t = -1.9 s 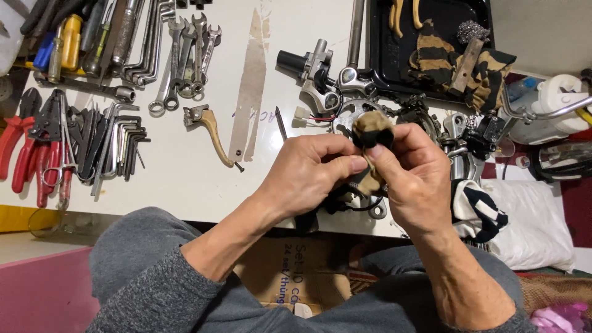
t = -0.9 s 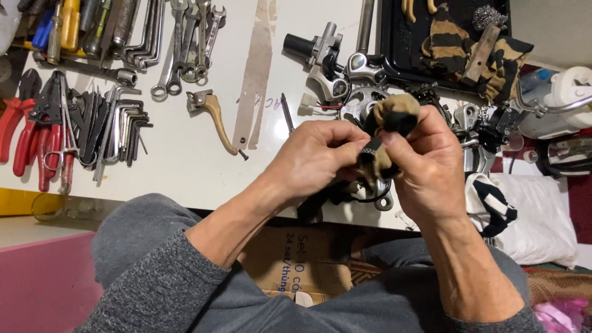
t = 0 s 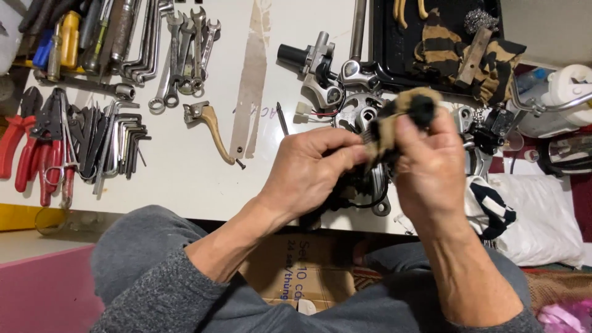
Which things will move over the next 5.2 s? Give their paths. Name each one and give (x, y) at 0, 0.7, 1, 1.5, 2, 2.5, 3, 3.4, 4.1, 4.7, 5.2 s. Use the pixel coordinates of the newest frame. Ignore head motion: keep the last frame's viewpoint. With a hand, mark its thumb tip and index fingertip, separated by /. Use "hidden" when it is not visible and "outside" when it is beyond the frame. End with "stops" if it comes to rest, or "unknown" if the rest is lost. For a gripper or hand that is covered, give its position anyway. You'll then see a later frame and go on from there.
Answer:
tan and black striped rag: (392, 131) (379, 130) (380, 133) (377, 134) (384, 129) (373, 138) (373, 147) (372, 141) (358, 132) (361, 144) (370, 144)
small silver metal clamp: hidden hidden hidden hidden (357, 130) (359, 123) (361, 117) (357, 120) (335, 109) (353, 123) (368, 136)
left hand: (367, 154)/(371, 154) (358, 145)/(364, 151) (356, 153)/(371, 159) (353, 148)/(363, 151) (358, 137)/(364, 137) (354, 147)/(363, 146) (354, 129)/(362, 121) (352, 129)/(357, 132) (335, 117)/(339, 118) (356, 142)/(366, 141) (360, 146)/(366, 143)
right hand: (397, 119)/(401, 104) (372, 122)/(383, 115) (374, 126)/(382, 111) (368, 144)/(378, 118) (387, 128)/(381, 116) (371, 133)/(373, 109) (371, 138)/(373, 120) (353, 155)/(375, 108) (410, 135)/(411, 124) (376, 142)/(377, 112) (406, 116)/(406, 113)

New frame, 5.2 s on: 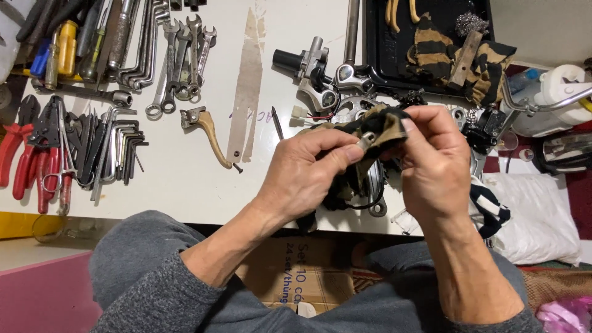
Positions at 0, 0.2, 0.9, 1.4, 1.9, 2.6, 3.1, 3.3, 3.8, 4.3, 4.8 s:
tan and black striped rag: (368, 148) (360, 138) (361, 150) (359, 160) (358, 182) (343, 195) (342, 196) (344, 186) (338, 195) (340, 192) (341, 187)
small silver metal clamp: (366, 141) (365, 141) (362, 143) (359, 144) hidden hidden hidden (355, 155) stops
left hand: (358, 150)/(364, 148) (358, 149)/(364, 146) (357, 140)/(365, 145) (360, 142)/(364, 149) (363, 150)/(358, 147) (354, 147)/(365, 146) (352, 150)/(361, 146) (347, 140)/(356, 137) (351, 146)/(360, 142) (352, 148)/(358, 146) (348, 137)/(354, 135)
right hand: (402, 120)/(403, 118) (375, 142)/(379, 123) (375, 136)/(382, 123) (379, 146)/(380, 131) (371, 156)/(363, 156) (365, 151)/(367, 165) (362, 150)/(364, 168) (367, 158)/(361, 164) (365, 150)/(363, 168) (358, 162)/(368, 170) (361, 157)/(357, 157)

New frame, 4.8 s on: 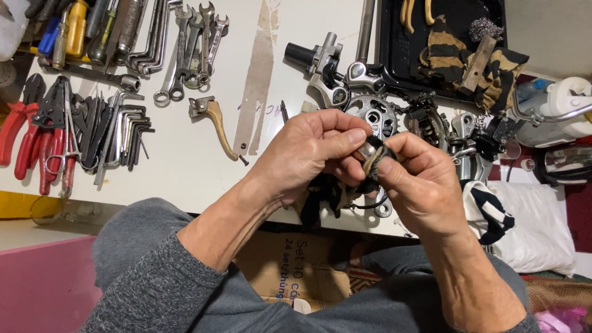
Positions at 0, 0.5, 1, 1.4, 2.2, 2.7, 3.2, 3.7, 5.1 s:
tan and black striped rag: (352, 185) (358, 174) (370, 147) (368, 152) (376, 149) (371, 154) (366, 153) (368, 163) (358, 163)
small silver metal clamp: (366, 150) (373, 143) (349, 121) hidden hidden hidden hidden hidden hidden
left hand: (363, 134)/(368, 133) (369, 134)/(368, 124) (361, 133)/(354, 100) (344, 144)/(370, 106) (366, 152)/(378, 106) (366, 157)/(383, 121) (358, 152)/(376, 113) (360, 148)/(378, 116) (359, 127)/(372, 108)
right hand: (374, 155)/(370, 156) (384, 154)/(381, 141) (392, 137)/(394, 126) (371, 150)/(376, 123) (392, 148)/(392, 128) (385, 147)/(384, 133) (377, 155)/(385, 134) (376, 152)/(379, 141) (373, 149)/(378, 141)

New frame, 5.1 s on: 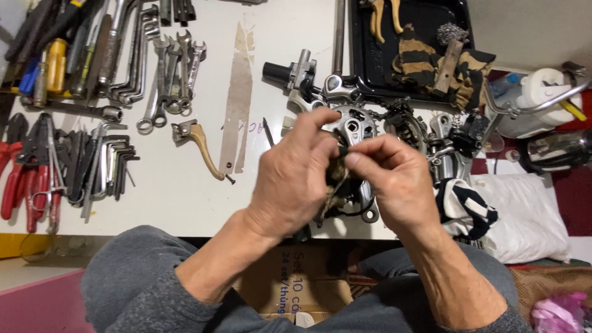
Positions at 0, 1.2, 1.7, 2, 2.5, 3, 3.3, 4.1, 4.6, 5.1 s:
tan and black striped rag: (335, 174) (350, 174) (350, 172) (352, 163) (358, 163) (352, 152) (344, 155) (340, 155) (347, 153) (348, 154)
small silver metal clamp: hidden hidden (349, 146) (343, 141) (343, 161) hidden hidden (340, 155) (337, 162) (338, 166)
left hand: (327, 141)/(337, 122) (350, 161)/(352, 142) (346, 159)/(355, 144) (338, 144)/(344, 137) (344, 148)/(354, 150) (343, 148)/(352, 155) (344, 150)/(351, 159) (335, 141)/(349, 148) (341, 145)/(348, 156) (342, 152)/(349, 164)
right hand: (347, 159)/(351, 152) (368, 144)/(372, 134) (371, 142)/(370, 134) (380, 135)/(386, 125) (374, 135)/(378, 123) (349, 150)/(346, 143) (353, 150)/(349, 141) (350, 147)/(351, 129) (354, 153)/(350, 145) (349, 159)/(353, 157)

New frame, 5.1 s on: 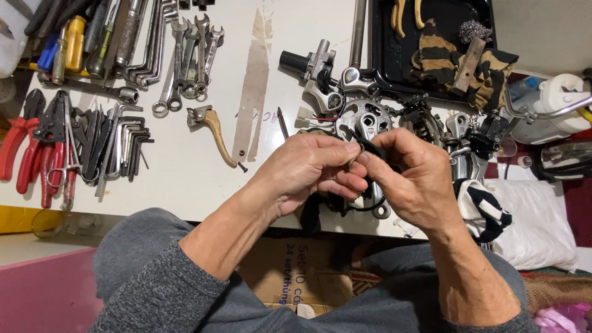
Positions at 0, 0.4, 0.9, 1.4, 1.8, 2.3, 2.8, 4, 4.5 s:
tan and black striped rag: (365, 150) (369, 174) (374, 177) (373, 174) (359, 172) (373, 162) (369, 169) (359, 150) (346, 145)
small silver metal clamp: (354, 161) (360, 162) (364, 169) (367, 163) (361, 153) (362, 157) (364, 155) (374, 162) hidden
left hand: (360, 147)/(366, 160) (363, 155)/(369, 163) (367, 165)/(374, 167) (365, 165)/(371, 158) (361, 157)/(365, 146) (364, 145)/(369, 142) (366, 147)/(369, 140) (371, 159)/(373, 157) (370, 165)/(371, 162)
right hand: (366, 155)/(370, 153) (371, 159)/(373, 159) (376, 160)/(377, 163) (381, 150)/(374, 154) (370, 153)/(372, 146) (384, 142)/(383, 137) (383, 139)/(384, 142) (387, 138)/(391, 124) (375, 146)/(378, 134)

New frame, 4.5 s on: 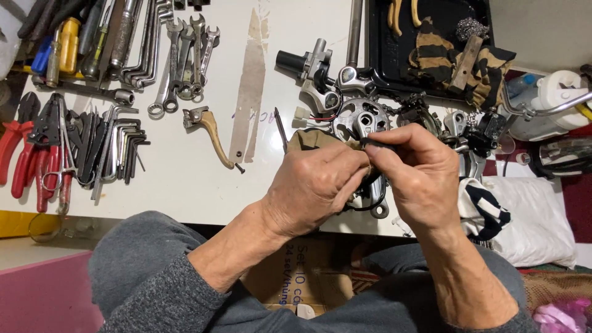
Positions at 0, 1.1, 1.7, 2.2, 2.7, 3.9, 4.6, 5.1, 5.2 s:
tan and black striped rag: (342, 146) (350, 176) (340, 172) (333, 165) (337, 163) (353, 159) (340, 170) (356, 160) (349, 163)
brake lever with tan handle: (210, 128) (210, 128) (210, 128) (210, 128) (210, 128) hidden (322, 187) (337, 184) (334, 189)
left hand: (366, 167)/(367, 164) (356, 157)/(365, 149) (331, 140)/(334, 131) (249, 155)/(258, 161) (277, 160)/(261, 166) (314, 164)/(308, 158) (336, 127)/(345, 141) (345, 140)/(343, 141) (348, 143)/(347, 139)
right hand: (372, 147)/(375, 135) (366, 157)/(376, 146) (391, 135)/(397, 127) (398, 132)/(405, 119) (388, 143)/(402, 134) (418, 124)/(410, 125) (355, 166)/(355, 149) (378, 146)/(378, 135) (363, 155)/(367, 144)

